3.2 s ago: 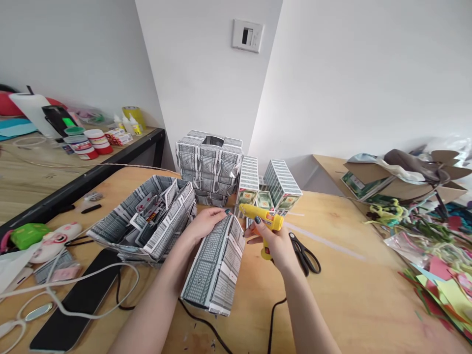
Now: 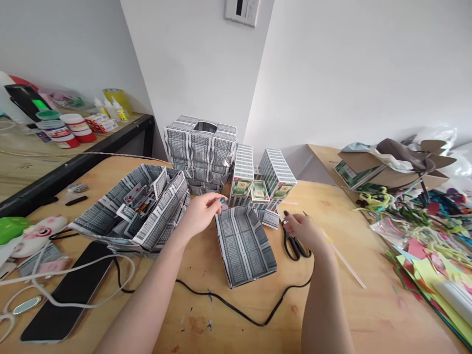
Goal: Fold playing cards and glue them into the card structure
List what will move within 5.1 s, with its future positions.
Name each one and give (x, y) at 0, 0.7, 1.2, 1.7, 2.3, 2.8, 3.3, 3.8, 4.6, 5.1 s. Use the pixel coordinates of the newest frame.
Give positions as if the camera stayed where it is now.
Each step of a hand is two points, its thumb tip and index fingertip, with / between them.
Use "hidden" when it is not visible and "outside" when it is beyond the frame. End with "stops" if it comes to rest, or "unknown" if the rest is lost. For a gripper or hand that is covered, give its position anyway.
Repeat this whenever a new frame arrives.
shallow tray made of playing cards: (244, 245) (242, 248) (231, 255) (233, 266) (232, 273) (233, 273) (234, 276) stops
red face playing card: hidden (215, 203) (215, 203) (215, 203) (222, 206) (223, 206) (232, 206) (238, 210) (239, 210) (243, 212)
left hand: (223, 204)/(227, 201) (210, 200)/(219, 208) (211, 204)/(225, 214) (225, 215)/(227, 212) (222, 213)/(222, 204) (218, 210)/(225, 203) (223, 214)/(230, 216) (219, 246)/(237, 235) (104, 307)/(84, 292) (180, 287)/(190, 274)

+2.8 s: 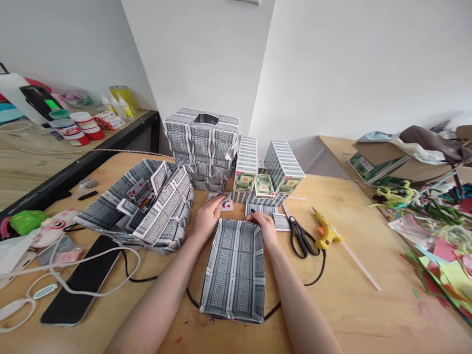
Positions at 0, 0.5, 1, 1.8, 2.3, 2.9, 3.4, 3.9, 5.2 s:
red face playing card: (223, 202) (232, 202) (238, 206) (240, 206) (244, 208) (237, 215) (234, 213) (234, 216) (240, 203)
left hand: (221, 205)/(228, 198) (226, 209)/(233, 212) (220, 243)/(239, 232) (111, 297)/(92, 283) (181, 282)/(191, 270) (241, 214)/(240, 196) (243, 229)/(238, 195) (239, 228)/(241, 212) (227, 205)/(225, 200)
right hand: (253, 212)/(247, 218) (253, 213)/(246, 201) (249, 214)/(247, 214) (250, 214)/(248, 213) (250, 219)/(247, 212) (249, 219)/(247, 217) (248, 218)/(246, 216) stops

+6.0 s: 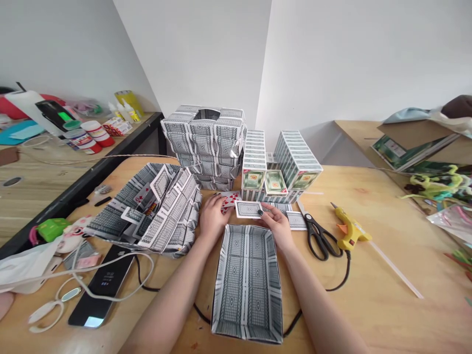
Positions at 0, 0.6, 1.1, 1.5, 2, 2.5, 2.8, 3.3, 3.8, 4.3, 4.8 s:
red face playing card: (249, 209) (247, 210) (253, 214) (259, 216) (260, 210) (259, 214) (262, 208) (260, 215) (262, 211) (261, 212) (242, 209)
ten of hearts playing card: (230, 200) (229, 203) (244, 203) (247, 209) (244, 205) (250, 210) (248, 209) (249, 210) stops
left hand: (231, 208)/(227, 198) (223, 203)/(226, 198) (240, 212)/(244, 215) (239, 211)/(243, 209) (235, 207)/(236, 201) (245, 215)/(241, 216) (241, 216)/(238, 220) (245, 216)/(244, 213) (241, 209)/(241, 213) (242, 211)/(242, 209) (240, 208)/(243, 204)
right hand: (262, 213)/(262, 205) (259, 217)/(263, 211) (258, 218)/(253, 210) (258, 217)/(255, 212) (263, 211)/(259, 210) (262, 215)/(256, 206) (262, 215)/(261, 207) (263, 212)/(257, 215) (259, 217)/(254, 214) (259, 215)/(256, 217) (261, 214)/(257, 217)

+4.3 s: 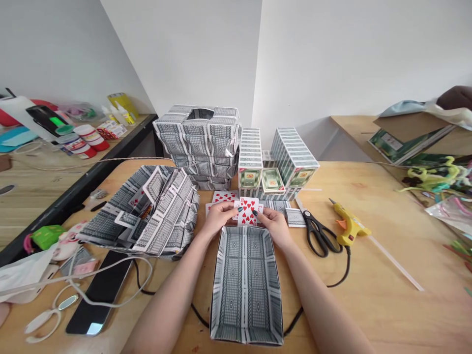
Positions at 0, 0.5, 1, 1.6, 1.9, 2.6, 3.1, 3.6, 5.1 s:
shallow tray made of playing cards: (246, 283) (246, 283) (246, 283) (246, 283) (246, 283) (249, 286) (256, 236) (251, 258) (250, 287)
red face playing card: (259, 210) (239, 209) (240, 211) (241, 210) (240, 208) (242, 207) (242, 207) (242, 208) (239, 211)
ten of hearts playing card: (248, 211) (250, 211) (249, 212) (251, 211) (250, 210) (253, 209) (254, 207) (255, 205) (249, 212)
left hand: (239, 211)/(240, 208) (238, 208)/(241, 203) (241, 212)/(244, 207) (241, 209)/(245, 209) (245, 216)/(248, 213) (228, 233)/(225, 241) (212, 211)/(206, 219) (203, 238)/(204, 246) (241, 211)/(243, 206)

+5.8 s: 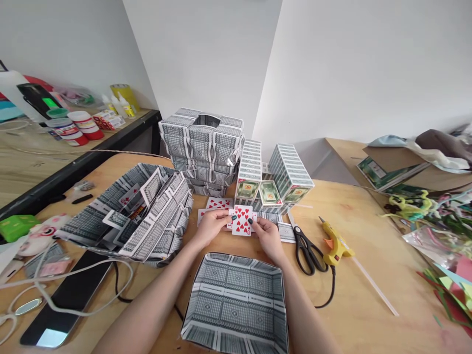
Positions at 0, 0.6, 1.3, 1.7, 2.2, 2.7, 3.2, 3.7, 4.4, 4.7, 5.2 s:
red face playing card: (231, 219) (232, 219) (231, 218) (230, 219) (231, 220) (230, 221) (230, 220) (230, 220) (255, 222) stops

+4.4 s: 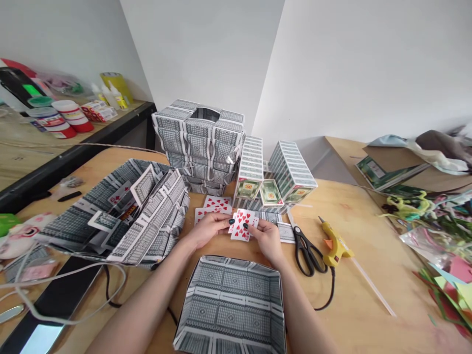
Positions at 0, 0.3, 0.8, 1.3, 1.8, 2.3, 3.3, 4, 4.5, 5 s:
left hand: (235, 223)/(239, 221) (237, 224)/(240, 220) (239, 224)/(240, 219) (238, 223)/(238, 223) (236, 222)/(232, 227) (233, 218)/(230, 225) (234, 216)/(224, 233) stops

